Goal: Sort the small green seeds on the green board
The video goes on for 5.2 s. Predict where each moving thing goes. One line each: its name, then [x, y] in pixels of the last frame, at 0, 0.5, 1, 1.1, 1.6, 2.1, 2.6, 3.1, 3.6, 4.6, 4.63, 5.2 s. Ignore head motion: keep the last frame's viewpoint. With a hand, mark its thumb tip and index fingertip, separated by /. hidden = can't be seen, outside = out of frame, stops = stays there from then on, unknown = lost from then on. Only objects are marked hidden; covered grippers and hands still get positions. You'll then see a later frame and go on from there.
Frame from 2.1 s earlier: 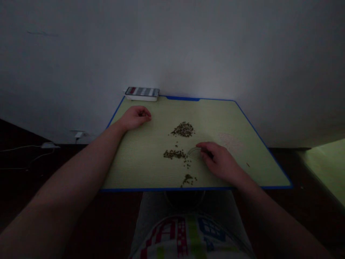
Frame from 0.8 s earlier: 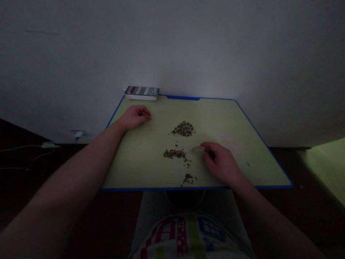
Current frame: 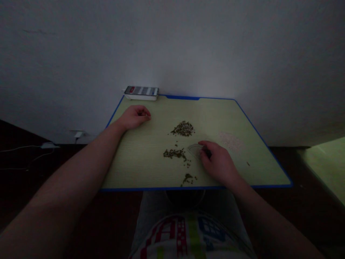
clear plastic protractor: [196, 150] [221, 142] [200, 144] [210, 144] [195, 151] [191, 151] [189, 156] [189, 156] [182, 159] [189, 178] [189, 178] [185, 175]
small cluster of green seeds: [188, 178] [188, 178] [188, 178] [188, 178] [188, 178] [188, 178] [188, 178] [188, 178] [188, 178] [187, 187] [187, 187] hidden
right hand: [202, 150]/[197, 144] [226, 142]/[223, 138] [205, 144]/[201, 138] [214, 141]/[211, 135] [202, 150]/[193, 147] [198, 150]/[190, 147] [198, 155]/[190, 152] [197, 155]/[188, 152] [188, 156]/[179, 154] [198, 174]/[187, 172] [198, 175]/[187, 172] [194, 172]/[183, 169]

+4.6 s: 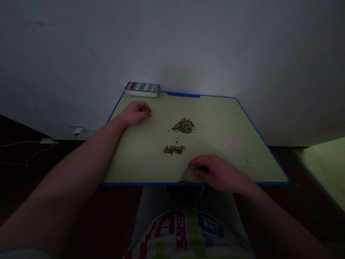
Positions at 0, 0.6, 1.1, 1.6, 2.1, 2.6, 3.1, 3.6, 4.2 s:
clear plastic protractor: [189, 174] [185, 170] [188, 177] [187, 159] [193, 156] [196, 161] [191, 157] [196, 162] [196, 161]
right hand: [198, 171]/[187, 168] [194, 167]/[183, 165] [196, 173]/[185, 171] [194, 160]/[187, 152] [201, 157]/[194, 150] [202, 156]/[193, 153] [196, 159]/[187, 156] [201, 157]/[193, 154] [202, 156]/[193, 152]

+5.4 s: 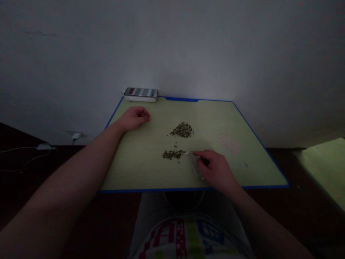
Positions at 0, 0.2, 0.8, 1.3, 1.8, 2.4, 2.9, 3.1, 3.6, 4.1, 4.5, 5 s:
clear plastic protractor: [194, 164] [193, 162] [196, 161] [195, 153] [222, 146] [192, 150] [190, 152] [189, 153] [188, 154] [186, 154] [182, 155] [175, 156]
right hand: [199, 159]/[191, 154] [199, 160]/[191, 155] [203, 158]/[195, 153] [201, 152]/[193, 147] [226, 143]/[221, 140] [199, 148]/[190, 144] [198, 151]/[188, 147] [196, 151]/[186, 147] [195, 152]/[185, 148] [193, 152]/[184, 147] [189, 152]/[180, 149] [179, 152]/[171, 149]

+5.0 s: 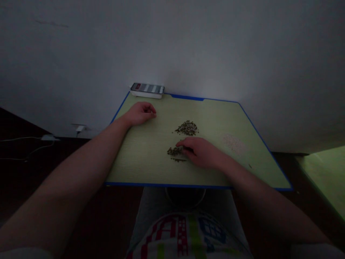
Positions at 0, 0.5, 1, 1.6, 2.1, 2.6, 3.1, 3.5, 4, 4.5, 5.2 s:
clear plastic protractor: [179, 153] [178, 163] [185, 176] [185, 172] [183, 182] [201, 152] [192, 136] [178, 141] [178, 150] [195, 151] [193, 157]
right hand: [184, 150]/[175, 146] [182, 158]/[170, 159] [190, 172]/[179, 171] [193, 169]/[182, 166] [187, 179]/[176, 181] [208, 152]/[201, 146] [197, 135]/[190, 129] [184, 138]/[174, 133] [184, 145]/[174, 142] [201, 149]/[193, 144] [199, 157]/[190, 151]

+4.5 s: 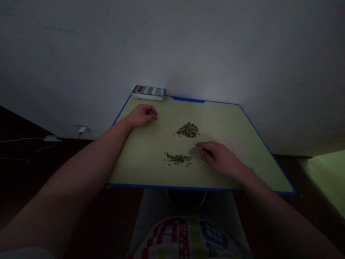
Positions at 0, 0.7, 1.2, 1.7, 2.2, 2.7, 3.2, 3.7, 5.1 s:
clear plastic protractor: [196, 153] [194, 159] [189, 160] [181, 160] [177, 156] [170, 162] [179, 165] [178, 167] [179, 172]
right hand: [202, 151]/[194, 146] [200, 159]/[191, 153] [193, 158]/[183, 152] [184, 157]/[176, 153] [180, 153]/[172, 149] [177, 157]/[166, 155] [188, 161]/[177, 157] [186, 163]/[175, 159] [187, 170]/[177, 168]

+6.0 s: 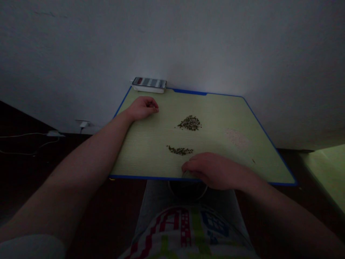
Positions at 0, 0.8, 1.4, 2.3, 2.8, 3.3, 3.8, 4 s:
clear plastic protractor: [188, 176] [196, 140] [179, 152] [203, 159] [204, 165] [199, 163] [194, 164] [190, 163]
elongated cluster of green seeds: [181, 150] [181, 150] [181, 159] stops
right hand: [194, 172]/[184, 176] [201, 139]/[194, 135] [186, 148]/[177, 146] [210, 159]/[201, 156] [213, 164]/[204, 159] [208, 162]/[199, 158] [201, 162]/[192, 158] [195, 161]/[186, 156]

